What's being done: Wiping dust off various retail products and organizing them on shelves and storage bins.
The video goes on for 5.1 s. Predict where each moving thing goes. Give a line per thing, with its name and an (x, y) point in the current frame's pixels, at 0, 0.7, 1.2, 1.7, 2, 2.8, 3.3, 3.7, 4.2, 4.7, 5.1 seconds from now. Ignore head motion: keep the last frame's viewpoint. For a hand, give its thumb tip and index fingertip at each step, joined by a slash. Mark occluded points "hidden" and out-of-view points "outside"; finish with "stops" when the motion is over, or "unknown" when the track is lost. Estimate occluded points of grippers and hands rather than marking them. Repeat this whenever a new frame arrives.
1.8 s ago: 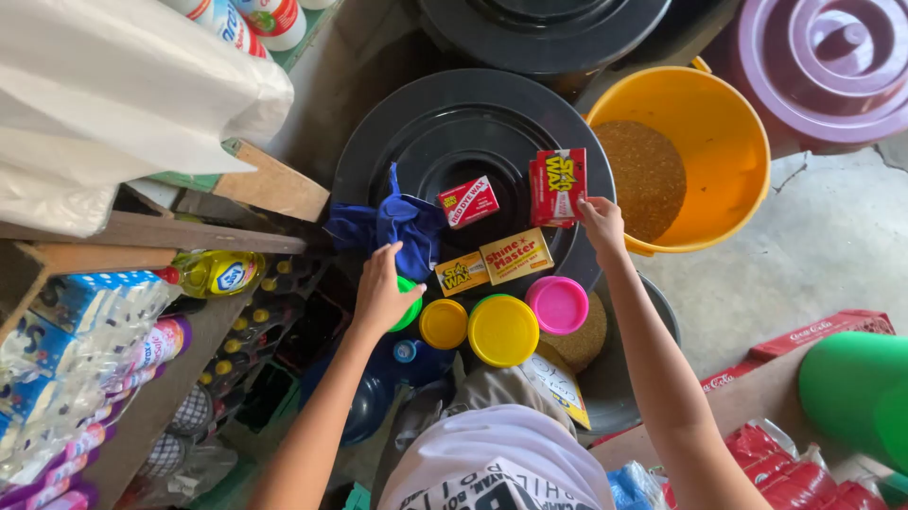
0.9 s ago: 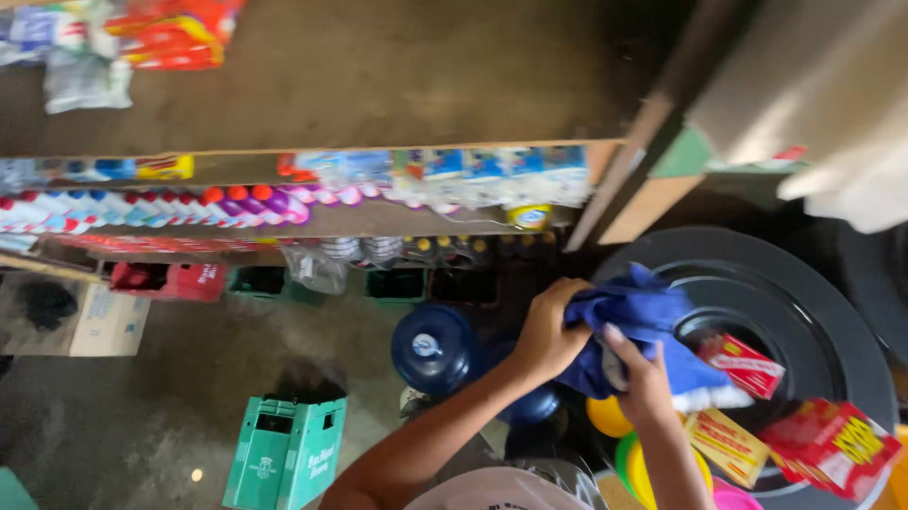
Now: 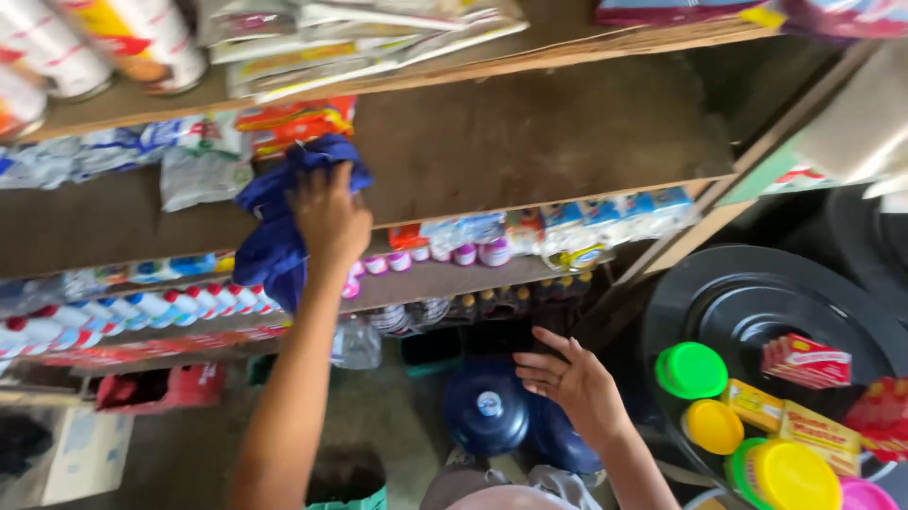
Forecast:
blue cloth: (288, 215) (616, 144) (426, 159) (681, 119) (477, 150) (406, 176) (566, 169) (665, 265) (466, 159) (639, 145) (730, 329)
left hand: (356, 198)/(348, 161) (555, 99)/(553, 76) (442, 107)/(431, 69) (691, 51)/(691, 24) (510, 45)/(506, 24) (523, 72)/(525, 53) (608, 76)/(628, 51) (667, 248)/(744, 225) (461, 175)/(471, 100) (673, 182)/(707, 138) (721, 326)/(736, 312)
right hand: (574, 344)/(535, 334) (665, 412)/(636, 396) (612, 386)/(586, 374) (667, 432)/(643, 420) (658, 432)/(636, 425) (642, 428)/(624, 420) (666, 370)/(632, 352) (698, 257)/(656, 232) (521, 163)/(510, 117) (680, 197)/(717, 158) (784, 361)/(797, 348)

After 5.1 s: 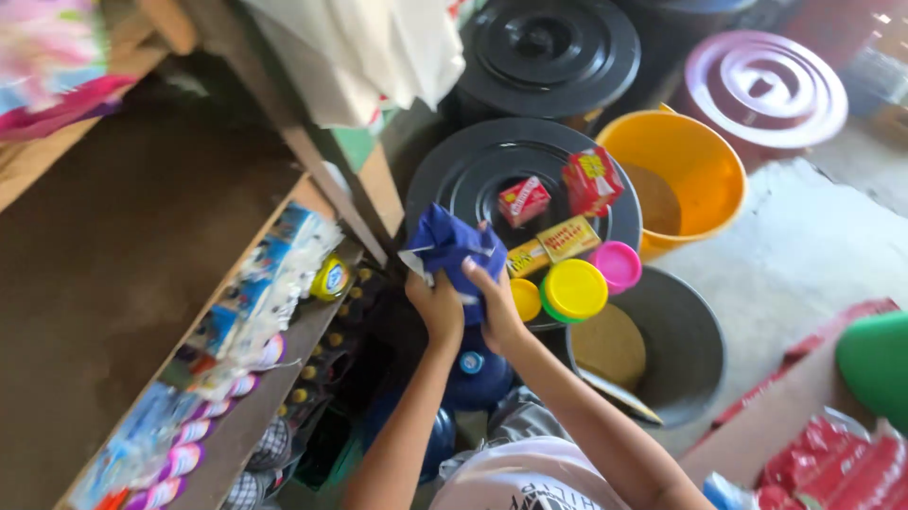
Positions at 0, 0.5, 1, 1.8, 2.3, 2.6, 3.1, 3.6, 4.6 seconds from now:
blue cloth: (457, 252) (507, 275) (464, 268) (494, 216) (480, 263) (456, 275) (420, 281) (441, 258) (476, 261)
small Red Dye Wax box: (526, 198) (526, 198) (517, 196) (529, 200) (480, 217) (472, 210) (447, 214) (449, 177) (449, 177)
left hand: (440, 268)/(438, 248) (539, 278)/(514, 246) (448, 257)/(432, 256) (499, 198)/(480, 205) (465, 247)/(469, 246) (447, 261)/(437, 262) (408, 293)/(420, 277) (424, 263)/(415, 261) (494, 269)/(439, 255)
right hand: (479, 259)/(484, 234) (536, 270)/(511, 276) (533, 215)/(515, 175) (528, 244)/(517, 201) (491, 260)/(492, 223) (480, 258)/(479, 217) (455, 246)/(456, 214) (467, 234)/(449, 243) (514, 281)/(475, 244)

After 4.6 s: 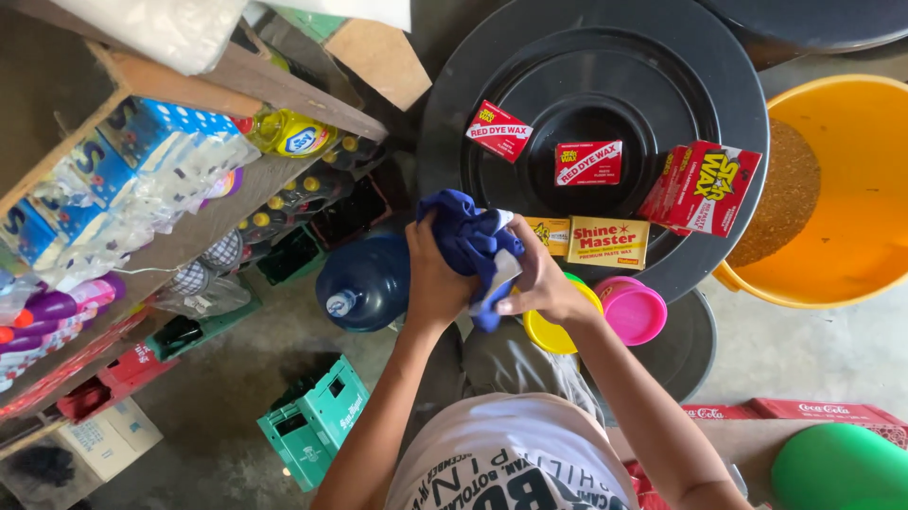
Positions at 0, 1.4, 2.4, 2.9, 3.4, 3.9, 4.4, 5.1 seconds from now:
blue cloth: (475, 248) (496, 287) (480, 212) (530, 210) (525, 185) (497, 252) (463, 232) (421, 248)
small Red Dye Wax box: (587, 163) (587, 163) (558, 187) (535, 217) (504, 255) (499, 206) (497, 267) (492, 145)
left hand: (494, 265)/(440, 210) (467, 271)/(470, 244) (479, 221)/(438, 178) (510, 230)/(537, 183) (489, 198)/(498, 173) (465, 216)/(492, 206) (464, 263)/(469, 227) (400, 257)/(402, 239)
right hand: (498, 309)/(488, 225) (450, 256)/(443, 264) (547, 215)/(574, 169) (523, 252)/(553, 188) (517, 286)/(524, 205) (497, 247)/(535, 183) (489, 257)/(494, 248) (488, 177)/(518, 125)

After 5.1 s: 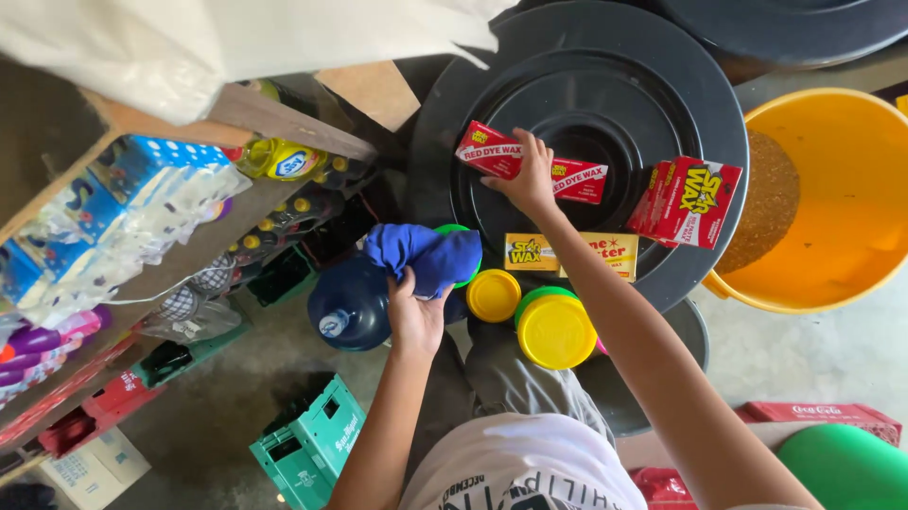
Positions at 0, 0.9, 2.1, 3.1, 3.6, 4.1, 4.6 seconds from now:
blue cloth: (423, 255) (457, 210) (515, 153) (507, 221) (388, 211) (347, 284) (506, 217)
small Red Dye Wax box: (577, 180) (585, 179) (619, 199) (564, 202) (536, 176) (480, 148) (494, 153)
left hand: (403, 265)/(404, 246) (458, 228)/(442, 199) (517, 188)/(518, 150) (498, 196)/(516, 181) (369, 214)/(392, 196) (332, 289)/(354, 269) (505, 221)/(495, 190)
right hand: (487, 181)/(515, 130) (564, 211)/(586, 170) (558, 217)/(606, 162) (533, 236)/(569, 165) (516, 195)/(540, 157) (486, 178)/(508, 123) (642, 223)/(691, 222)

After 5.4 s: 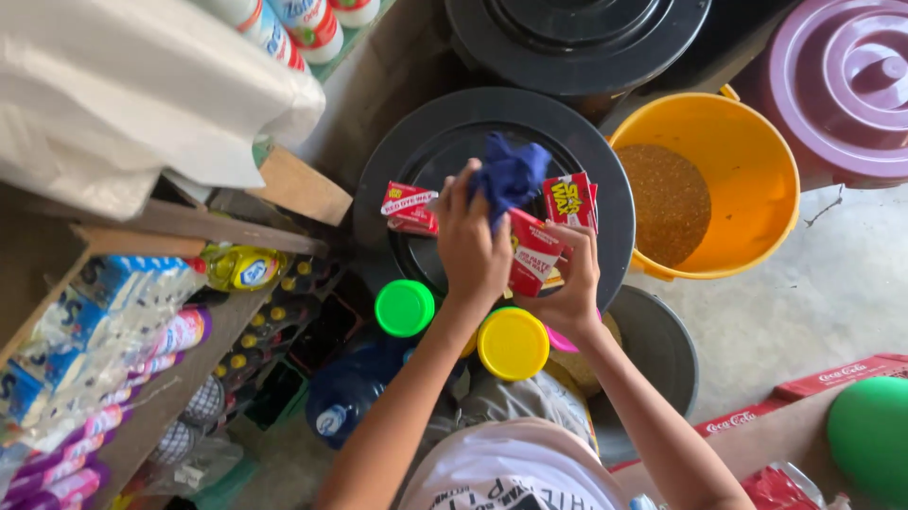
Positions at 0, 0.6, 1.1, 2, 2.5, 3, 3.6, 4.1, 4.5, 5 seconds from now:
blue cloth: (508, 173) (504, 226) (418, 219) (438, 319) (394, 321) (399, 335) (516, 246) (534, 242) (434, 219) (438, 292)
large red Star Wax box: (528, 252) (472, 303) (449, 264) (412, 274) (457, 188) (450, 200) stops
large red Star Wax box: (569, 201) (569, 201) (569, 201) (569, 201) (569, 201) (569, 201) (558, 239) (467, 251) (468, 259) (462, 268)
left hand: (502, 213)/(493, 178) (504, 259)/(491, 232) (420, 240)/(425, 217) (410, 303)/(438, 287) (364, 328)/(389, 306) (368, 341)/(391, 321) (524, 271)/(514, 243) (534, 266)/(524, 239) (420, 221)/(474, 215) (429, 273)/(452, 260)
right hand: (507, 284)/(549, 228) (504, 333)/(512, 255) (507, 279)/(514, 221) (446, 317)/(461, 254) (467, 210)/(502, 178) (469, 220)/(490, 181) (539, 267)/(577, 232) (515, 299)/(535, 242) (498, 306)/(504, 250) (477, 309)/(502, 251)

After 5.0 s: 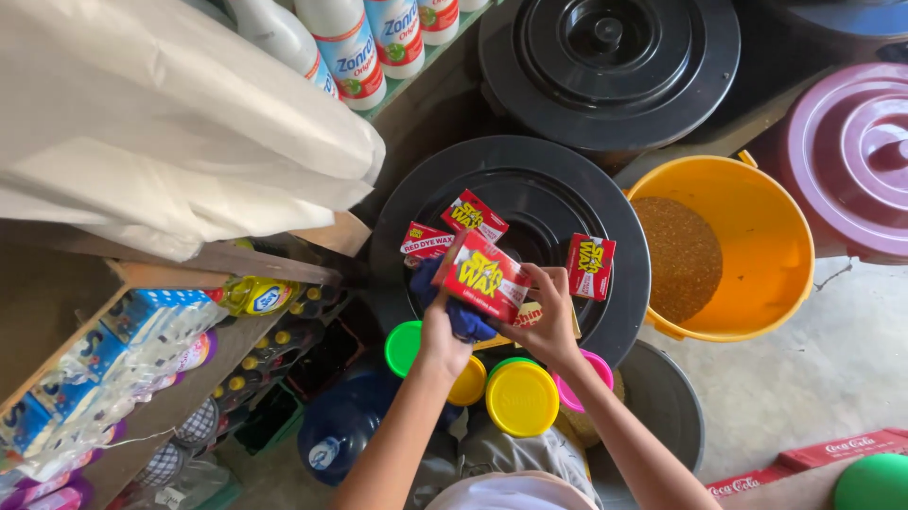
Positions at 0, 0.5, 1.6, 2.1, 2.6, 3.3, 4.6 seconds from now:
blue cloth: (451, 300) (434, 303) (496, 257) (545, 259) (440, 227) (412, 303) (397, 336)
large red Star Wax box: (485, 278) (479, 207) (473, 223) (473, 223) (473, 223) (473, 223) hidden
large red Star Wax box: (590, 266) (590, 266) (557, 259) (515, 269) (466, 280) (446, 272) (461, 204)
left hand: (444, 280)/(467, 269) (404, 299)/(432, 289) (506, 279)/(495, 256) (555, 296)/(550, 265) (421, 246)/(465, 239) (389, 285)/(427, 268) (384, 338)/(386, 324)
right hand: (492, 320)/(521, 264) (474, 243)/(510, 214) (545, 284)/(596, 249) (518, 303)/(530, 265) (493, 315)/(503, 257) (463, 311)/(500, 255) (509, 291)/(510, 240)

